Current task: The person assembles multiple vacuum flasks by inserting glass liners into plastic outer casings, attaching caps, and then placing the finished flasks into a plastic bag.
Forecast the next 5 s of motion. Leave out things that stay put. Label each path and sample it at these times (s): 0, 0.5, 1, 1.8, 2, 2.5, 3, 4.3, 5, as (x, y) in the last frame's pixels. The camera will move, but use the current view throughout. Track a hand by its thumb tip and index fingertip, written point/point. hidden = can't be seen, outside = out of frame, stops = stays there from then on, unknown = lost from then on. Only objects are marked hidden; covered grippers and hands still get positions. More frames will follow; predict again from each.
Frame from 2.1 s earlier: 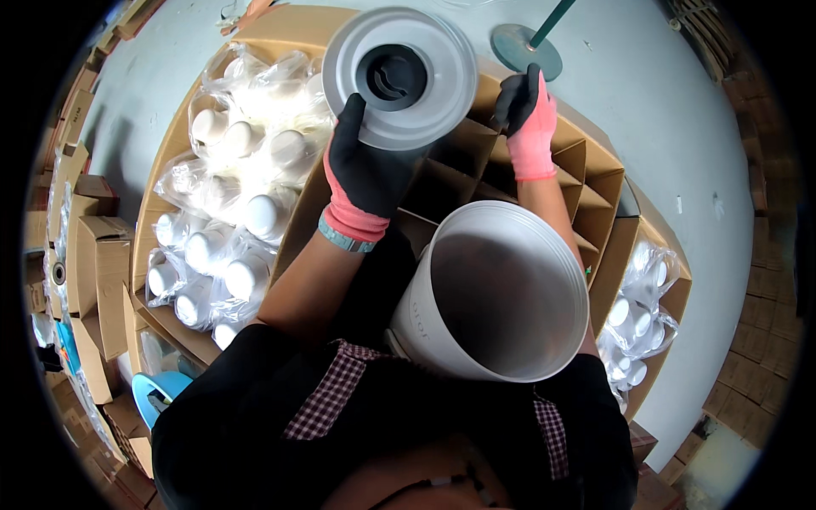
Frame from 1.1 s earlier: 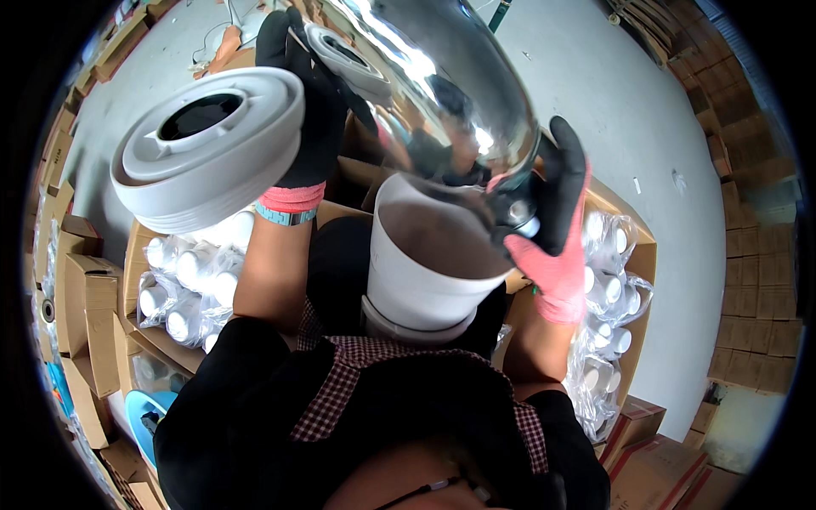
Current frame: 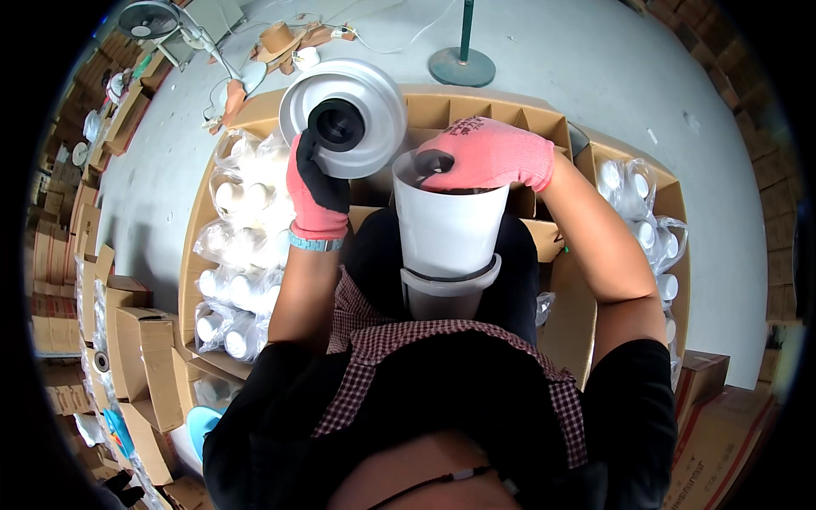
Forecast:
white plastic flask casing: (447, 245) (447, 245) (447, 245) (447, 245) (447, 245) (447, 245) (447, 245) (491, 286) (480, 297)
round white base cap with black plug: (342, 119) (450, 145) (471, 164) (446, 152) (470, 163) (447, 153) (446, 164) (561, 210) (556, 215)
left hand: (330, 151)/(325, 129) (422, 173)/(424, 123) (472, 232)/(480, 164) (408, 164)/(421, 138) (461, 208)/(455, 154) (423, 145)/(437, 123) (401, 121)/(446, 120) (456, 327)/(461, 254) (448, 308)/(469, 260)
right hand: (424, 185)/(428, 170) (490, 172)/(476, 132) (507, 135)/(464, 145) (473, 170)/(472, 148) (495, 155)/(488, 162) (392, 226)/(403, 167) (442, 219)/(444, 159) (543, 278)/(524, 178) (535, 321)/(520, 187)

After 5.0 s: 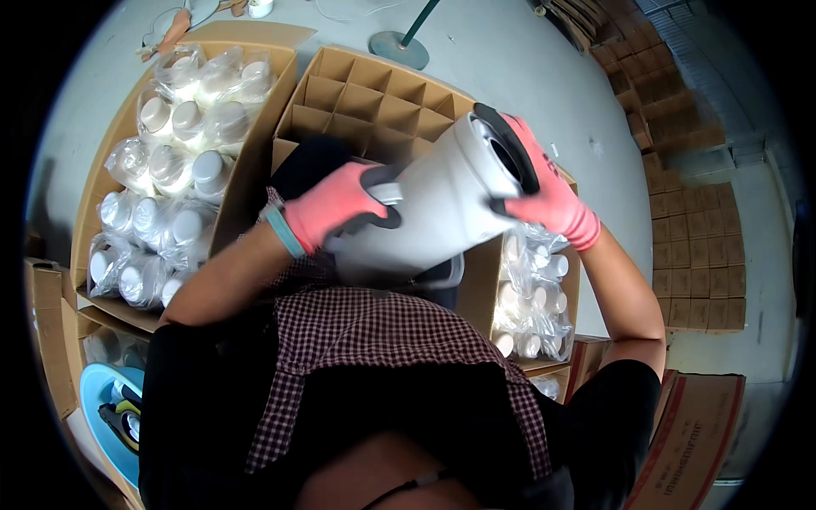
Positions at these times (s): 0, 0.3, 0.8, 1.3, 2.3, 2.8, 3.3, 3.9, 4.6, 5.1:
white plastic flask casing: (418, 219) (410, 219) (417, 224) (421, 229) (424, 212) (406, 220) (409, 175) (418, 165) stops
round white base cap with black plug: (495, 156) (490, 170) (489, 180) (479, 202) (465, 153) (467, 164) (421, 101) (451, 103) stops
clear plastic bag: hidden hidden hidden hidden hidden hidden (437, 276) (523, 77) (394, 61) (401, 128)
left hand: (392, 222)/(410, 186) (376, 234)/(405, 181) (376, 248)/(405, 181) (370, 243)/(396, 187) (374, 250)/(367, 181) (362, 237)/(353, 187) (335, 205)/(338, 183) (345, 77)/(344, 76) (345, 68)/(348, 61) (381, 238)/(401, 223)
right hand: (497, 213)/(485, 118) (499, 255)/(490, 130) (495, 252)/(476, 120) (518, 219)/(503, 190) (466, 139)/(483, 127) (469, 162)/(479, 136) (484, 227)/(479, 227) (500, 119)/(512, 106) (420, 117)/(412, 107) (426, 182)/(422, 167)

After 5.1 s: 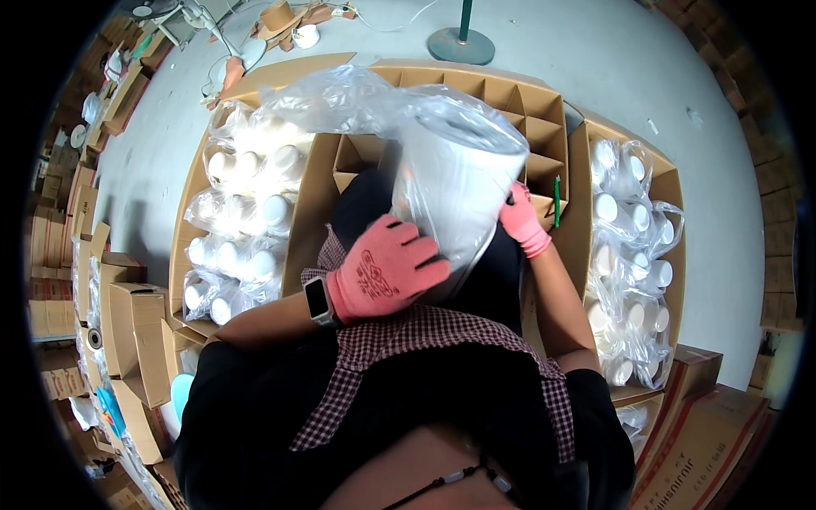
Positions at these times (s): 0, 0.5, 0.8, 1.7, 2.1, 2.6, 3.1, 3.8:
white plastic flask casing: (449, 210) (418, 233) (414, 185) (306, 147) (328, 140) (321, 131) (539, 120) (686, 205)
round white base cap with black plug: (467, 130) (428, 150) (412, 78) hidden hidden (175, 90) outside hidden
clear plastic bag: (427, 159) (417, 185) (414, 156) (270, 145) (285, 130) (262, 109) (492, 60) (685, 203)
white cup lid: hidden hidden (427, 296) (483, 207) (484, 225) (478, 201) (557, 244) (702, 204)
left hand: (421, 281)/(438, 267) (346, 289)/(344, 237) (371, 220)/(373, 188) (335, 213)/(338, 185) (348, 207)/(346, 174) (320, 201)/(304, 168) (447, 218)/(454, 183) (498, 242)/(526, 222)
right hand: (493, 199)/(487, 183) (468, 286)/(457, 268) (482, 263)/(498, 230) (464, 246)/(503, 190) (463, 264)/(512, 217) (502, 194)/(475, 177) (570, 257)/(565, 221) (691, 207)/(717, 198)

